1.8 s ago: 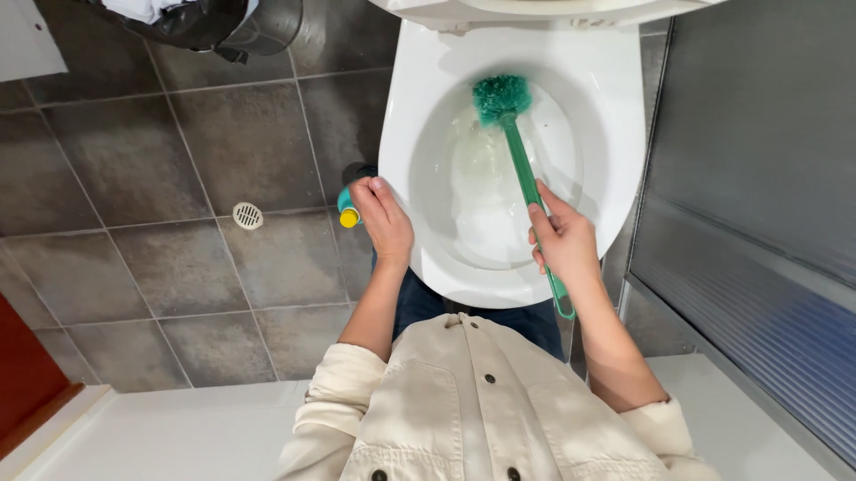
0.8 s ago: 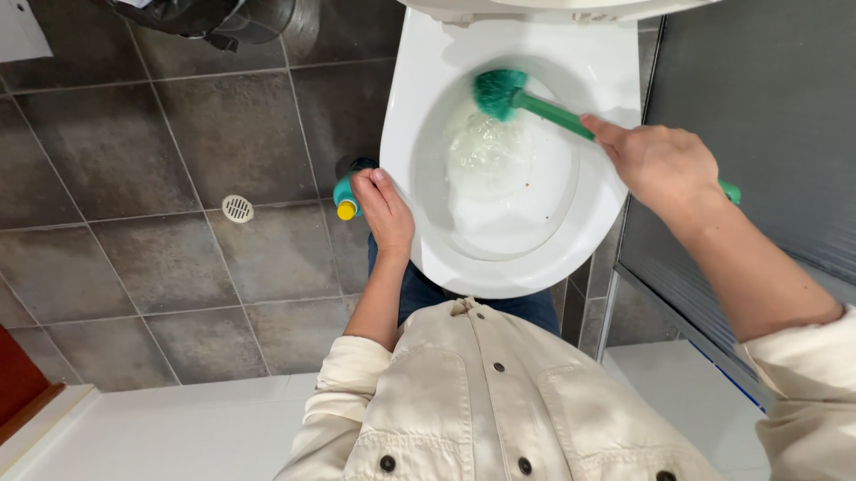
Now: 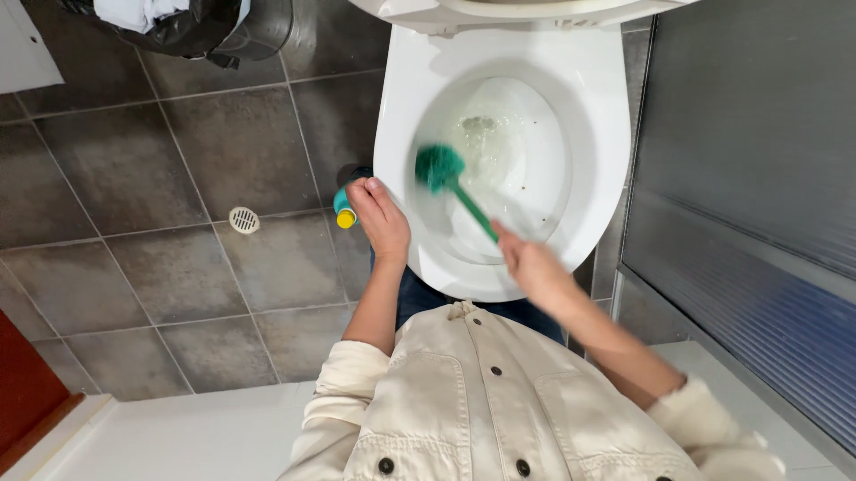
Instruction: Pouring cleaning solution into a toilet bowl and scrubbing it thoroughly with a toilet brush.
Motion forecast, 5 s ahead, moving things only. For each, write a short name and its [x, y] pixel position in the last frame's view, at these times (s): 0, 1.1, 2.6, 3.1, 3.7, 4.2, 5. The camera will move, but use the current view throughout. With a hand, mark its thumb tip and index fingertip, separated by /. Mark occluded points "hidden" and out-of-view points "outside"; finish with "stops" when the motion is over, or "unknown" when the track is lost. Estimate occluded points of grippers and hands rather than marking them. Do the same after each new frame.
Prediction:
green toilet brush: [490, 230] [494, 206] [523, 253] [538, 223] [550, 221] [556, 232] [470, 234]
left hand: [371, 182]/[374, 189] [371, 185]/[375, 191] [369, 182]/[375, 189] [370, 184]/[375, 189] [370, 184]/[374, 188] [370, 184]/[375, 188] [484, 226]/[467, 228]
right hand: [505, 244]/[494, 229] [524, 232]/[509, 214] [541, 267]/[524, 250] [552, 225]/[528, 217] [570, 209]/[539, 214] [579, 231]/[552, 227] [459, 263]/[467, 245]

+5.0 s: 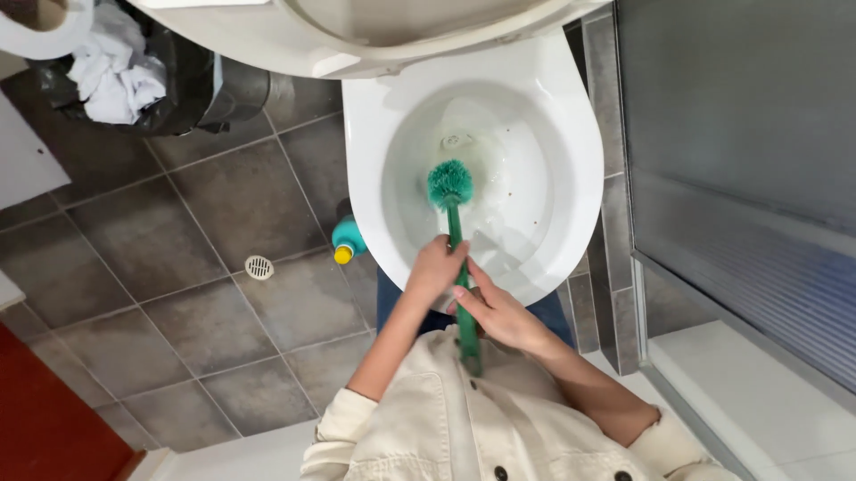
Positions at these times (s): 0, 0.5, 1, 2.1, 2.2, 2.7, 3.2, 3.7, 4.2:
green toilet brush: [457, 254] [422, 221] [395, 239] [442, 221] [449, 207] [452, 204] [444, 174] [456, 210] [436, 239]
left hand: [470, 243]/[457, 246] [427, 220]/[418, 207] [403, 245]/[408, 233] [442, 220]/[447, 230] [451, 212]/[454, 220] [453, 208]/[464, 208] [443, 183]/[446, 170] [452, 221]/[464, 213] [446, 238]/[454, 238]
right hand: [446, 287]/[458, 265] [490, 297]/[495, 319] [533, 309]/[534, 341] [538, 309]/[539, 338] [538, 305]/[542, 334] [536, 299]/[539, 324] [536, 299]/[539, 324] [525, 320]/[531, 336] [523, 384]/[523, 384]

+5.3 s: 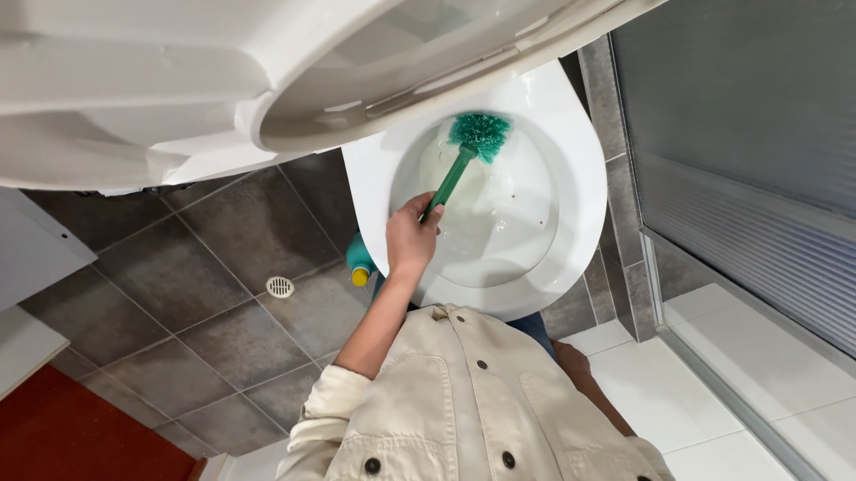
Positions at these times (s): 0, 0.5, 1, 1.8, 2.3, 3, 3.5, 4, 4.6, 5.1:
green toilet brush: [436, 206] [456, 268] [461, 231] [468, 217] [471, 216] [447, 212] [451, 268] [451, 215] [462, 229] [459, 222]
left hand: [439, 205]/[435, 195] [463, 271]/[469, 270] [464, 236]/[473, 230] [470, 231]/[472, 247] [470, 231]/[475, 246] [456, 211]/[465, 211] [455, 268]/[469, 267] [455, 235]/[464, 249] [463, 241]/[470, 255] [462, 230]/[467, 246]
right hand: [557, 355]/[545, 345] [550, 352]/[541, 337] [548, 349]/[538, 337] [543, 355]/[534, 338] [540, 355]/[535, 337] [543, 352]/[536, 334] [546, 350]/[539, 334] stops

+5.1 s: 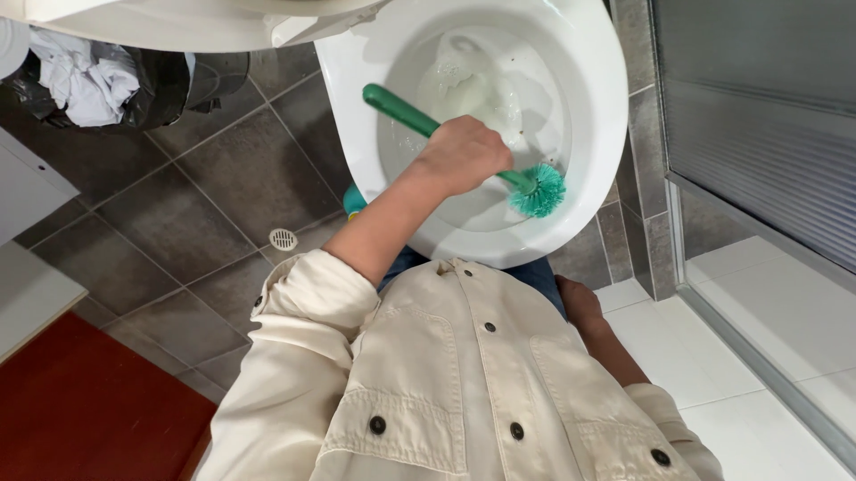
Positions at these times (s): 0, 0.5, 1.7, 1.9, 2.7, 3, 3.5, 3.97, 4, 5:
green toilet brush: [463, 147] [446, 150] [444, 163] [457, 160] [479, 139] [489, 144] [510, 139] [500, 140] [498, 137] [492, 186]
left hand: [466, 156]/[471, 175] [455, 162]/[457, 181] [452, 168]/[452, 187] [476, 167]/[470, 185] [475, 149]/[469, 128] [488, 150]/[470, 126] [468, 143]/[471, 125] [389, 149]/[397, 160] [388, 150]/[396, 161] [386, 151]/[393, 169]
right hand: [562, 299]/[555, 278] [562, 295]/[556, 280] [542, 288]/[561, 306] [548, 291]/[559, 307] [499, 203]/[503, 183] [504, 189]/[512, 154] [518, 146]/[513, 129] [506, 170]/[507, 129] [505, 170]/[505, 129] [514, 209]/[490, 181]

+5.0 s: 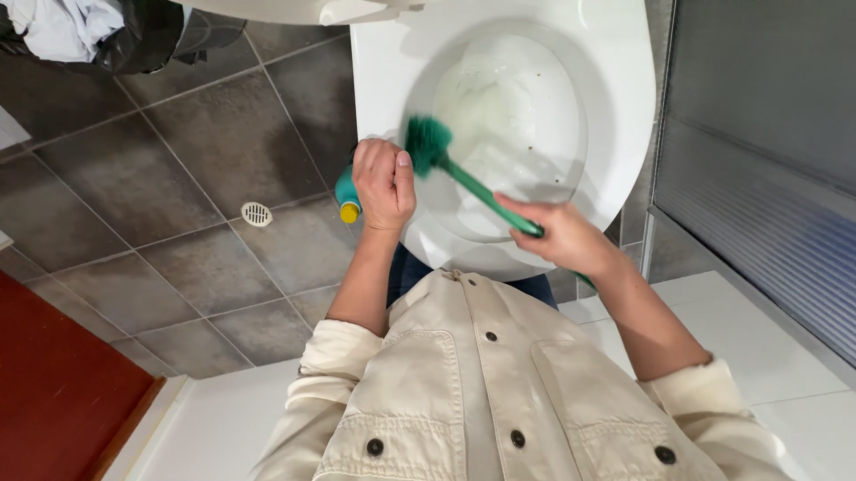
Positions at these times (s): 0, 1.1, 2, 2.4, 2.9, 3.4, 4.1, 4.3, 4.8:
green toilet brush: [498, 203] [557, 242] [548, 249] [607, 144] [592, 164] [620, 201] [562, 244] [563, 222] [574, 231]
left hand: [402, 154]/[404, 173] [402, 153]/[403, 172] [405, 152]/[405, 173] [405, 153]/[405, 173] [403, 150]/[403, 171] [398, 156]/[400, 176] [443, 244]/[441, 258] [440, 246]/[439, 259] [439, 255]/[437, 265]
right hand: [516, 229]/[497, 198] [557, 258]/[543, 230] [551, 259]/[542, 227] [614, 175]/[603, 146] [596, 183]/[588, 153] [625, 223]/[635, 199] [585, 271]/[576, 245] [581, 250]/[574, 224] [591, 249]/[579, 219]

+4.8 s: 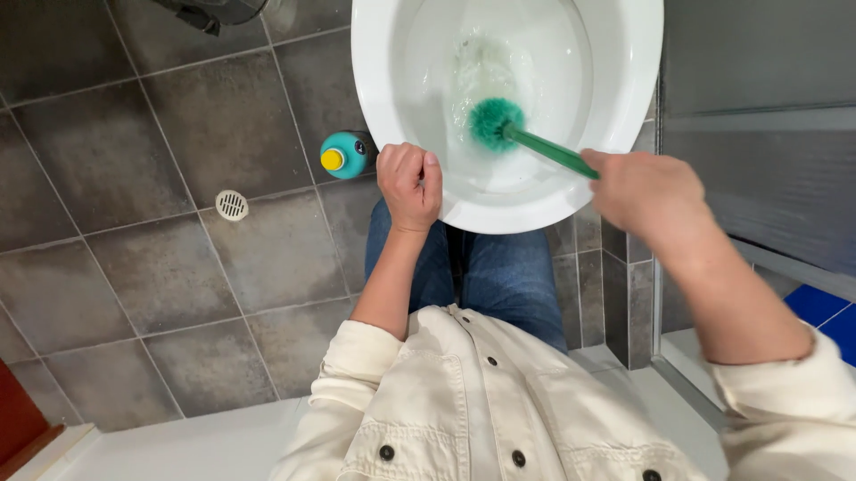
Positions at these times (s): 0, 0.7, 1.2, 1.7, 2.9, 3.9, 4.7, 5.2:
green toilet brush: [582, 166] [549, 154] [535, 125] [522, 148] [502, 91] [479, 140] [496, 163] [583, 105]
right hand: [604, 178]/[587, 157] [565, 175]/[555, 152] [548, 155]/[542, 129] [526, 167]/[526, 146] [520, 130]/[522, 98] [504, 187]/[493, 156] [523, 201]/[506, 173] [592, 141]/[591, 113]

